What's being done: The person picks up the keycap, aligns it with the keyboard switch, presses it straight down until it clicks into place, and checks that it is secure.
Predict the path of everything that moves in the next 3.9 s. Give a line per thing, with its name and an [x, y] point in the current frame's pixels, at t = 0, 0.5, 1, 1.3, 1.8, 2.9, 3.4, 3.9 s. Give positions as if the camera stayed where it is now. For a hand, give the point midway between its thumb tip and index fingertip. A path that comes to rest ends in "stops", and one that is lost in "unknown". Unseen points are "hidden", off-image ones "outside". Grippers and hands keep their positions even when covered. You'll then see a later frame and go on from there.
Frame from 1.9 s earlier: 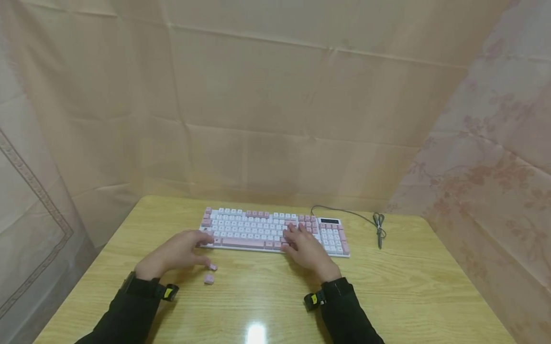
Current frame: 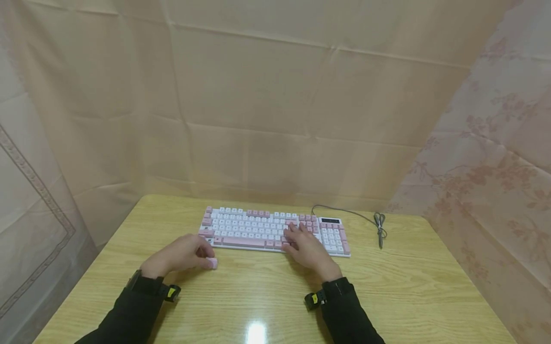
wide pink keycap: [212, 261] [212, 259] [210, 251] [208, 250] [208, 249] [205, 230] [206, 225] hidden
left hand: [216, 263] [214, 261] [214, 256] [213, 256] [213, 253] [208, 232] [207, 225] unknown

